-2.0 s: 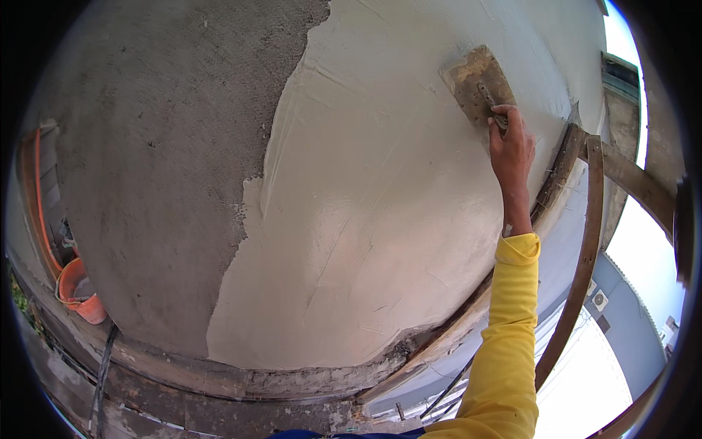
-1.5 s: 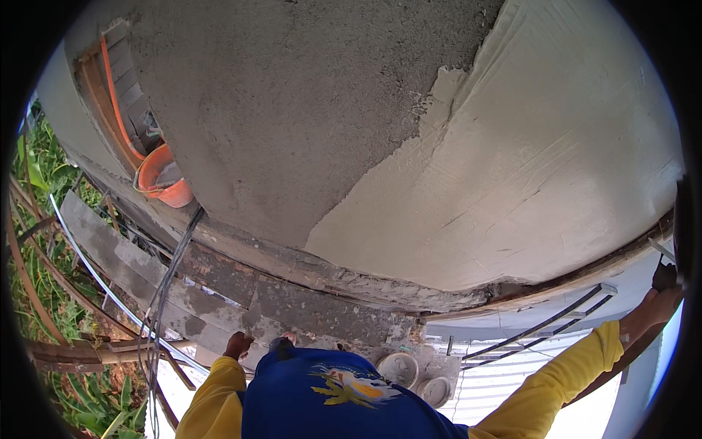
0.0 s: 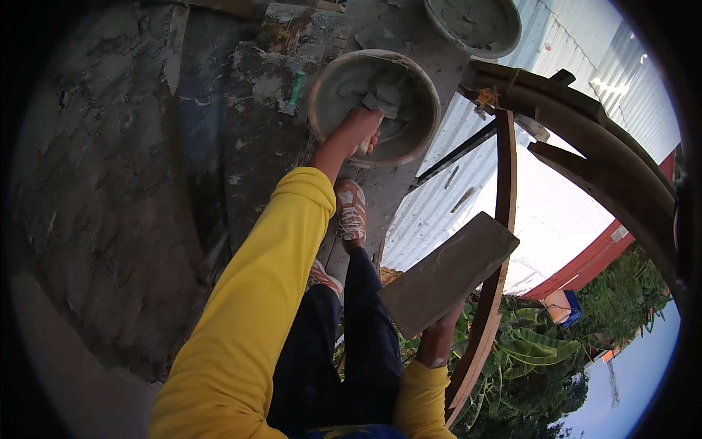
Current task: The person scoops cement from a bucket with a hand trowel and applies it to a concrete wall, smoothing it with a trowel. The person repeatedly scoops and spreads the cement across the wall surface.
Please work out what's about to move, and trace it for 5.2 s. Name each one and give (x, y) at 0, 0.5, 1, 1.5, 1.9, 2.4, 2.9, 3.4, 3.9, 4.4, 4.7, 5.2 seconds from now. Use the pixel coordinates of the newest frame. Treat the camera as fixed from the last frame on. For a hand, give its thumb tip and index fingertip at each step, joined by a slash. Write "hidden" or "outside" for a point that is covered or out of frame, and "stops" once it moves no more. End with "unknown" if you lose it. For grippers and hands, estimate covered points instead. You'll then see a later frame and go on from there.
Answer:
rectangular steel finishing trowel: (448, 274) (442, 233) (363, 340) (244, 366) (228, 359) (206, 376) (167, 434) hidden (193, 394) (157, 417) hidden outside
small pointed hand trowel: (380, 104) (397, 111) (273, 387) (241, 372) (260, 398) (252, 407) (251, 403) (237, 398) (250, 402) (251, 397) (242, 387) (247, 391)
left hand: (379, 111)/(378, 126) (355, 174)/(356, 161) (252, 380)/(231, 376) (257, 391)/(246, 382) (277, 406)/(273, 397) (270, 421)/(271, 418) (271, 415)/(272, 411) (259, 407)/(261, 402) (270, 413)/(272, 410) (271, 409)/(273, 406) (264, 398)/(265, 394) (268, 401)/(267, 394)
right hand: (459, 279)/(449, 263) (462, 252)/(450, 234) (354, 342)/(334, 321) (260, 377)/(248, 365) (232, 362)/(224, 357) (203, 375)/(196, 368) outside/(166, 436) unknown

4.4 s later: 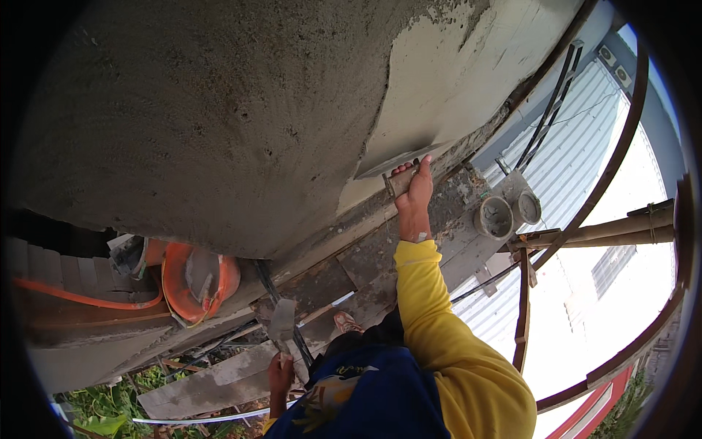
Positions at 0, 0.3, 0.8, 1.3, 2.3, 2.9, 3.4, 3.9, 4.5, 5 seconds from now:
rectangular steel finishing trowel: (401, 162) outside (458, 131) (379, 198) hidden (347, 80) (392, 176) (417, 103) outside (388, 154)
small pointed hand trowel: (282, 325) (294, 304) (288, 315) (276, 341) (280, 330) (257, 331) (244, 357) (269, 344) (283, 331) (282, 330)
left hand: (291, 356)/(290, 359) (301, 336)/(301, 336) (299, 345)/(296, 342) (288, 369)/(286, 368) (291, 351)/(290, 352) (267, 361)/(266, 364) (242, 351)/(240, 354) (268, 340)/(265, 343) (287, 328)/(284, 331) (280, 335)/(277, 337)
right hand: (431, 156)/(417, 161) outside (486, 123)/(473, 113) (393, 184)/(393, 190) unknown

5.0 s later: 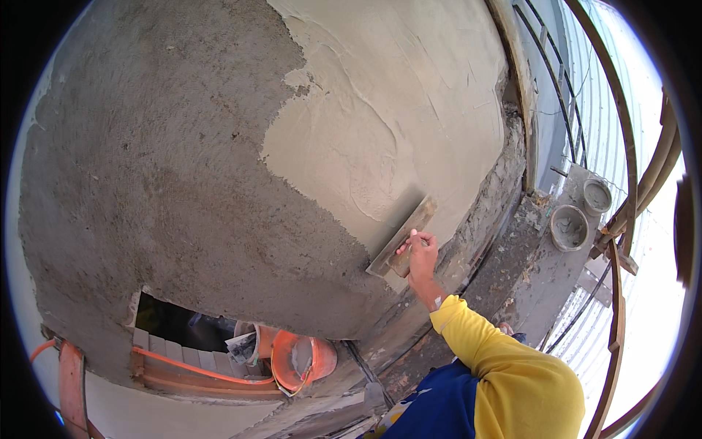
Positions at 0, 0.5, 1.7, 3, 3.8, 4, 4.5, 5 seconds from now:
rectangular steel finishing trowel: (401, 236) (280, 80) (340, 135) (406, 224) hidden outside (607, 244) (604, 270)
small pointed hand trowel: (375, 398) (374, 402) (401, 395) (404, 387) (418, 360) (424, 353) (463, 298) (558, 228)
left hand: (373, 402)/(372, 405) (380, 399)/(380, 402) (417, 414)/(415, 415) (422, 407)/(418, 407) (431, 383)/(423, 382) (433, 379)/(425, 377) (461, 328)/(454, 328) (552, 240)/(546, 242)
right hand: (409, 231)/(411, 236) (303, 49)/(310, 59) (367, 148)/(354, 146) (423, 235)/(421, 230) unknown

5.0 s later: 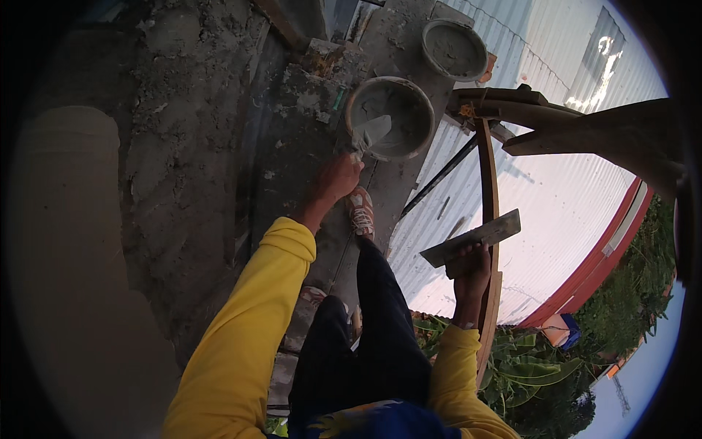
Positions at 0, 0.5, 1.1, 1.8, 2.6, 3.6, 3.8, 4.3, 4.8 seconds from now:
rectangular steel finishing trowel: (471, 239) (451, 249) (458, 228) (320, 371) (186, 382) (190, 389) (165, 432) (186, 410) (195, 370)
small pointed hand trowel: (371, 134) (392, 128) (402, 120) outside outside outside outside outside outside
left hand: (360, 166)/(348, 163) (382, 127)/(384, 137) (381, 144)/(376, 137) (182, 409)/(156, 427) outside outside outside outside outside
right hand: (485, 246)/(475, 244) (459, 256)/(450, 259) (475, 247)/(458, 236) (334, 370)/(318, 380) (213, 385)/(195, 390) (212, 391)/(193, 389) (192, 437)/(167, 431) (205, 409)/(189, 412) (218, 375)/(199, 369)

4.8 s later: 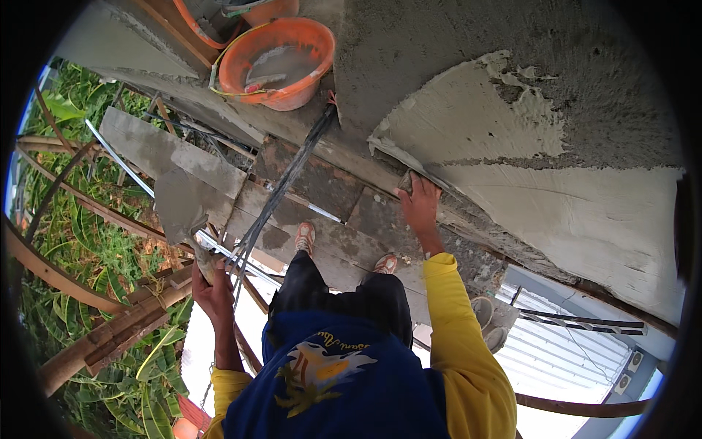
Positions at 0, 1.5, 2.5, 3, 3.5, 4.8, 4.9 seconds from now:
rectangular steel finishing trowel: (415, 167) (453, 143) (563, 231) (439, 185) (580, 153) (464, 191) (478, 187)
small pointed hand trowel: (182, 209) (192, 173) (188, 182) (202, 175) (205, 155) (191, 188) (192, 190)
left hand: (220, 262)/(212, 253) (216, 225)/(213, 218) (217, 237)/(215, 231) (224, 234)/(222, 227) (226, 209)/(226, 208) (221, 236)/(221, 241) (224, 237)/(223, 241)
right hand: (399, 191)/(415, 173) (429, 185)/(453, 158) (532, 217)/(538, 225) (433, 200)/(435, 190) (564, 188)/(585, 180) (448, 216)/(464, 197) (459, 216)/(478, 196)

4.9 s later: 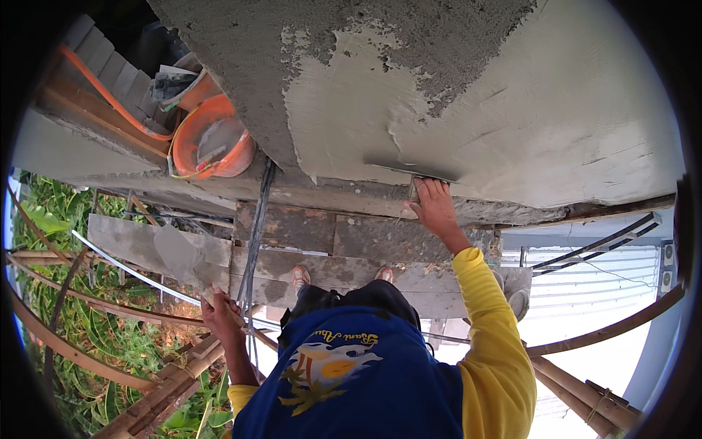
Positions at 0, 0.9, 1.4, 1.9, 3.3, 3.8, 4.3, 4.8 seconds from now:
rectangular steel finishing trowel: (415, 171) (373, 189) (436, 151) (351, 182) (506, 137) (394, 144) (592, 112) (539, 178)
small pointed hand trowel: (182, 258) (185, 285) (192, 282) (182, 298) (175, 271) (173, 256) (184, 249) (176, 249)
left hand: (218, 288)/(219, 293) (225, 311)/(226, 313) (230, 307)/(231, 308) (221, 320)/(222, 322) (213, 296)/(211, 296) (208, 282)/(209, 285) (217, 274)/(217, 278) (212, 279)/(211, 280)
right hand: (409, 204)/(418, 179) (372, 215)/(377, 192) (419, 197)/(434, 165) (352, 205)/(354, 181) (460, 153)/(476, 153) (399, 167)/(397, 155) (554, 121)/(568, 126) (511, 172)/(516, 176)

